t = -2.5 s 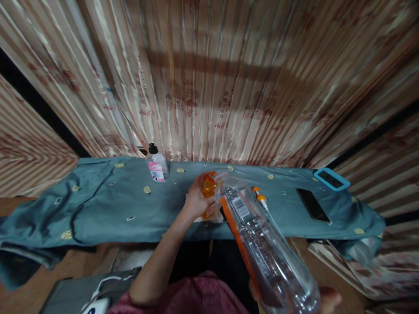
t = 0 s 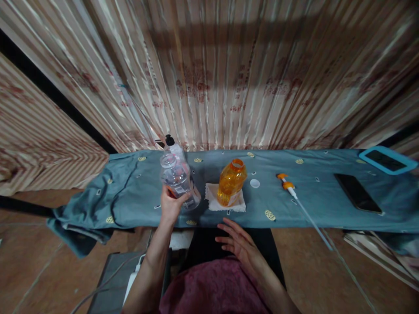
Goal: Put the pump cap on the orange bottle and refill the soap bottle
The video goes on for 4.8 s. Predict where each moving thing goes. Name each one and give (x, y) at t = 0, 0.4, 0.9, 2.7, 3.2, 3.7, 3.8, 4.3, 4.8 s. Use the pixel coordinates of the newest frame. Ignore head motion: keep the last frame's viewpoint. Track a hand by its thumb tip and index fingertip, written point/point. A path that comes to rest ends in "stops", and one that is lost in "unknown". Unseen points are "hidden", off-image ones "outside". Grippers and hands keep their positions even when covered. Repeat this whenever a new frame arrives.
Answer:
orange pump cap with tube: (288, 187) (288, 187) (288, 187) hidden hidden (352, 154) (303, 137) (241, 156) (237, 159)
left hand: (192, 191)/(176, 184) (192, 192)/(176, 185) (198, 222)/(189, 214) (237, 197)/(226, 181) stops
right hand: (232, 232)/(225, 221) (250, 214)/(251, 204) (254, 191)/(263, 182) unknown

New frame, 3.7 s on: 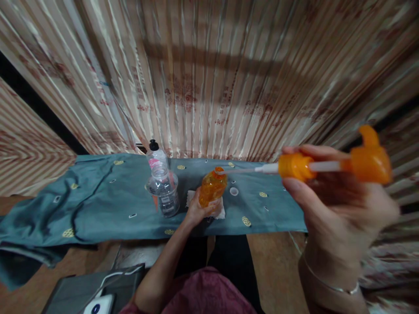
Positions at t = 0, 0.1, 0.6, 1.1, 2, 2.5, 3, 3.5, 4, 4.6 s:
orange pump cap with tube: (298, 167) (268, 152) (223, 165) stops
right hand: (269, 176)/(291, 156) (253, 166)/(267, 146) (216, 177)/(217, 166) (214, 177)/(213, 170) (212, 178)/(215, 167) (214, 178)/(213, 167) (213, 177)/(214, 169) (213, 176)/(215, 168) (211, 175)/(216, 168) (210, 177)/(213, 167)

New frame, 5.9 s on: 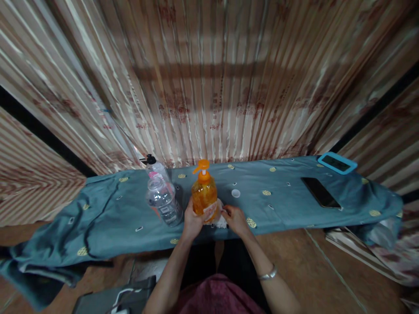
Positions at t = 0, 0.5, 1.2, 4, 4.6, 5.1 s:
orange bottle: (205, 198) (206, 196) (204, 199) (213, 204) (214, 199) (213, 199)
orange pump cap with tube: (204, 174) (209, 175) (210, 175) (216, 178) (220, 179) (221, 179)
white tissue: (219, 217) (231, 194) (204, 190) (212, 185) (222, 186) (209, 201)
left hand: (212, 209)/(201, 197) (214, 209)/(202, 195) (213, 210)/(202, 196) (220, 219)/(202, 200) (221, 215)/(207, 190) unknown
right hand: (217, 210)/(220, 212) (232, 184)/(228, 187) (207, 189)/(209, 175) (198, 180)/(205, 180) (210, 185)/(212, 180) (211, 208)/(216, 187)

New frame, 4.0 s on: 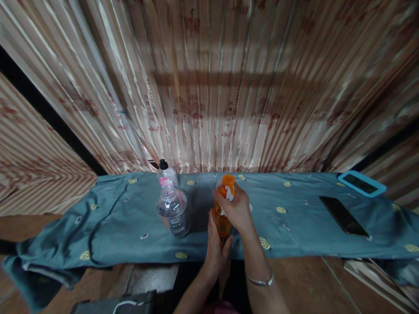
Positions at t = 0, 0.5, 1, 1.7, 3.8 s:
orange bottle: (223, 216) (225, 211) (224, 211) (223, 210) (221, 206)
orange pump cap with tube: (227, 188) (232, 189) (233, 190) (234, 191) (219, 183)
white tissue: (229, 199) (240, 201) (226, 217) (239, 214) (235, 216)
left hand: (230, 233)/(212, 210) (232, 230)/(217, 200) unknown
right hand: (212, 190)/(218, 191) (225, 197)/(225, 191) (226, 223)/(232, 201) (234, 206)/(235, 195) (239, 197)/(227, 201)

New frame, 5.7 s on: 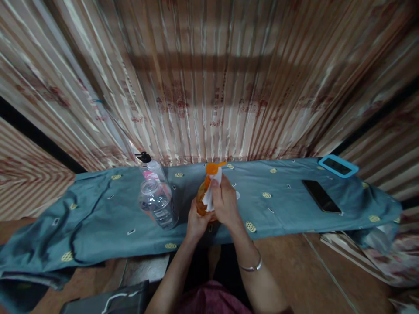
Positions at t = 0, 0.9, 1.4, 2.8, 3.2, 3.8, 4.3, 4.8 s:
orange bottle: (206, 197) (207, 202) (207, 202) (206, 185) (205, 186) (224, 172) (235, 164) (234, 164)
orange pump cap with tube: (211, 173) (207, 182) (207, 181) (206, 161) (204, 163) (228, 149) (241, 141) (242, 143)
white tissue: (212, 189) (223, 210) (222, 189) (210, 212) (212, 213) (206, 202) (204, 198) (207, 200)
left hand: (218, 210)/(205, 197) (215, 214)/(202, 200) (215, 215)/(201, 200) (212, 196)/(202, 185) (210, 197)/(200, 185) (210, 207)/(200, 192) (215, 212)/(214, 203) (228, 219)/(231, 207)
right hand: (210, 178)/(205, 179) (223, 190)/(215, 195) (218, 182)/(215, 186) (204, 202)/(206, 185) (194, 193)/(204, 173) unknown

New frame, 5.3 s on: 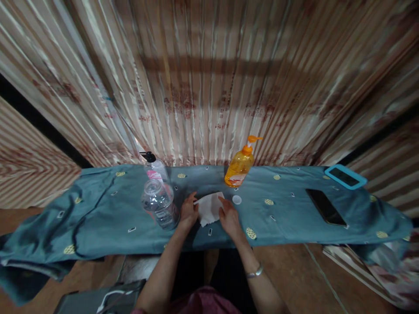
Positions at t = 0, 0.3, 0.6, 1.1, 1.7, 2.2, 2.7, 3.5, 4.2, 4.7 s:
pink-labeled soap bottle with black pump: (157, 173) (157, 173) (157, 173) (157, 173) (157, 173) (160, 174) (206, 192) (205, 199) stops
left hand: (196, 204)/(197, 192) (198, 208)/(194, 193) (196, 245)/(197, 226) (165, 237)/(156, 225) (175, 222)/(161, 209) (174, 225)/(162, 211) (171, 250)/(168, 243) (214, 207)/(201, 190) stops
right hand: (214, 206)/(217, 198) (216, 213)/(220, 202) (214, 221)/(212, 210) (213, 221)/(213, 211) (183, 187)/(190, 173) (153, 167)/(157, 166) (203, 191)/(209, 184) (201, 191)/(209, 184) (196, 197)/(203, 181) (198, 194)/(205, 186)

